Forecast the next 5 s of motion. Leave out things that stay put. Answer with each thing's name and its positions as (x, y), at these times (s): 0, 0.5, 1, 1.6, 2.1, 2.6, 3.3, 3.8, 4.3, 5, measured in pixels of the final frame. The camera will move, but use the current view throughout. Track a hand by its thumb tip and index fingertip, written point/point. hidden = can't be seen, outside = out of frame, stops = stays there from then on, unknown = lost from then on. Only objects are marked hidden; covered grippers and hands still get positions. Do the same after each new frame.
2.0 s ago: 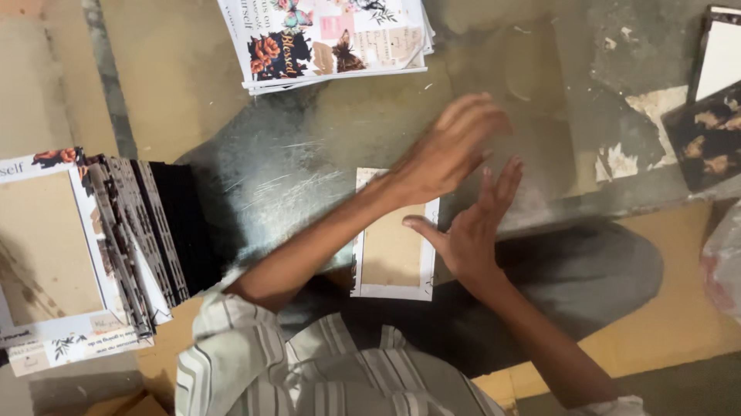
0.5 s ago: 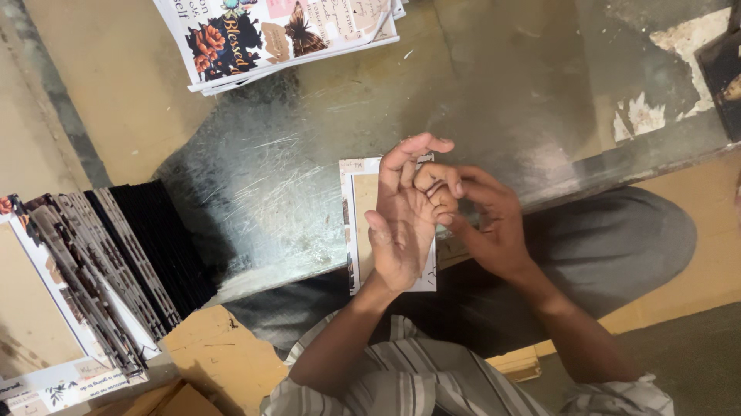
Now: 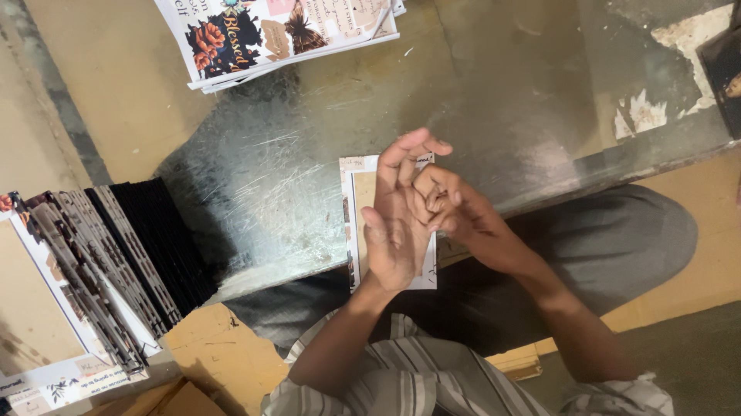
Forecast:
cardboard cover wrapped in floral printed paper: (368, 225) (368, 225) (368, 225) (368, 225) (368, 225) (368, 225) (368, 225) (387, 234) (434, 152) (398, 197)
left hand: (357, 213)/(417, 134) (375, 215)/(419, 136) (382, 206)/(387, 156) outside/(153, 268) outside/(34, 289) outside/(167, 233) (238, 334)/(289, 167) (393, 171)/(367, 160) (373, 224)/(364, 164) (336, 137)/(359, 170)
right hand: (448, 225)/(429, 197) (433, 223)/(427, 226) (496, 210)/(449, 172) (443, 239)/(427, 196) (429, 257)/(421, 206) (388, 267)/(375, 244) (403, 213)/(392, 200) (391, 250)/(435, 113) (449, 148)/(464, 108) (453, 127)/(429, 150)

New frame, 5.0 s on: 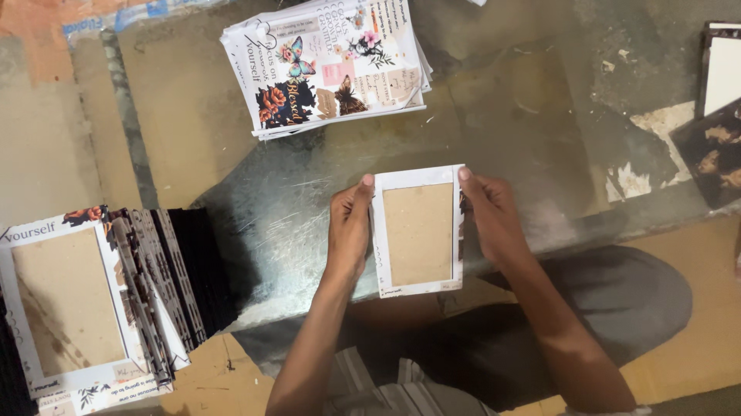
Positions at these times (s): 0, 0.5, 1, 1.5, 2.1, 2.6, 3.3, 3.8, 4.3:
cardboard cover wrapped in floral printed paper: (418, 232) (410, 244) (395, 257) (395, 266) (394, 271) (392, 275) (396, 260) stops
left hand: (367, 179)/(384, 208) (386, 203)/(395, 200) (380, 234)/(382, 191) (385, 240)/(389, 216) (436, 184)/(448, 156) (473, 194)/(503, 171) (519, 304)/(554, 239) (520, 317)/(552, 245) (541, 379)/(579, 316)
right hand: (465, 175)/(444, 194) (447, 197)/(435, 199) (423, 216)/(422, 204) (408, 264)/(401, 215) (407, 264)/(431, 226) (406, 262)/(481, 213) (587, 224)/(483, 203) (576, 226)/(480, 209) (539, 227)/(495, 240)

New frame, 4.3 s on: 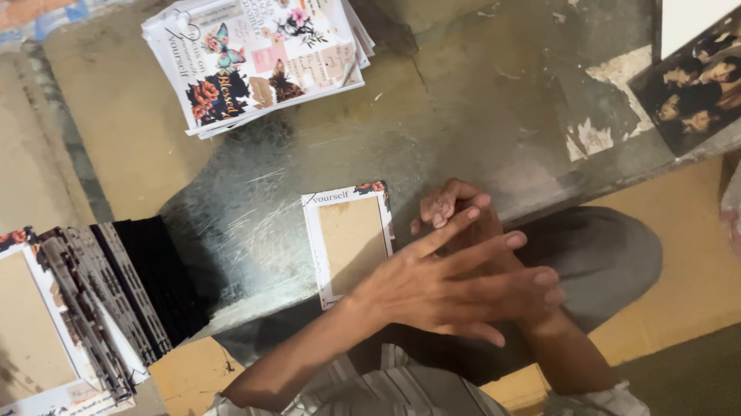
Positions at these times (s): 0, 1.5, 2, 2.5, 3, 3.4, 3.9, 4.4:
cardboard cover wrapped in floral printed paper: (351, 243) (351, 243) (351, 243) (351, 243) (351, 243) (344, 242) (302, 239) outside
left hand: (498, 345)/(529, 279) (519, 379)/(554, 311) (500, 396)/(531, 313) (366, 368)/(372, 221) (277, 296)/(323, 301) (301, 201)/(303, 224) (264, 232)/(274, 221) outside
right hand: (490, 195)/(450, 212) (462, 209)/(449, 249) (475, 207)/(430, 241) (428, 238)/(400, 215) (439, 213)/(409, 188) (372, 269)/(386, 172) (381, 249)/(440, 173) (382, 223)/(405, 157)

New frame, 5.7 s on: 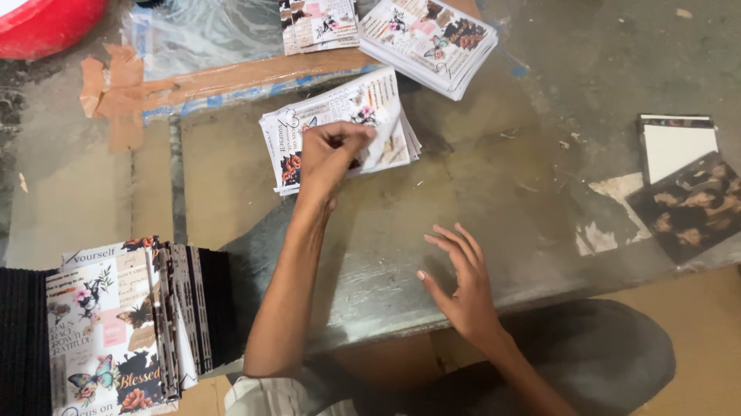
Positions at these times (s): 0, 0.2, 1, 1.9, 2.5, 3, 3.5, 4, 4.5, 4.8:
cardboard cover with floral printed paper: (353, 121) (309, 86) (321, 135) (283, 268) (307, 272) (378, 315) (394, 262) (397, 257) (388, 252) (389, 250)
cardboard cover with floral printed paper: hidden (361, 134) (366, 161) (331, 128) stops
left hand: (366, 132)/(371, 132) (316, 120)/(319, 121) (275, 155)/(281, 155) (161, 317)/(181, 314) (199, 305)/(215, 295) (340, 293)/(331, 225) (359, 257)/(379, 227) (367, 259)/(380, 224) (322, 260)/(327, 243) (366, 215)/(348, 209)
right hand: (421, 274)/(428, 237) (430, 268)/(439, 232) (431, 180)/(418, 169) outside (359, 374)/(354, 313) (412, 318)/(406, 296) (427, 247)/(423, 223) (435, 244)/(421, 226) (411, 257)/(455, 213) (387, 281)/(429, 201)

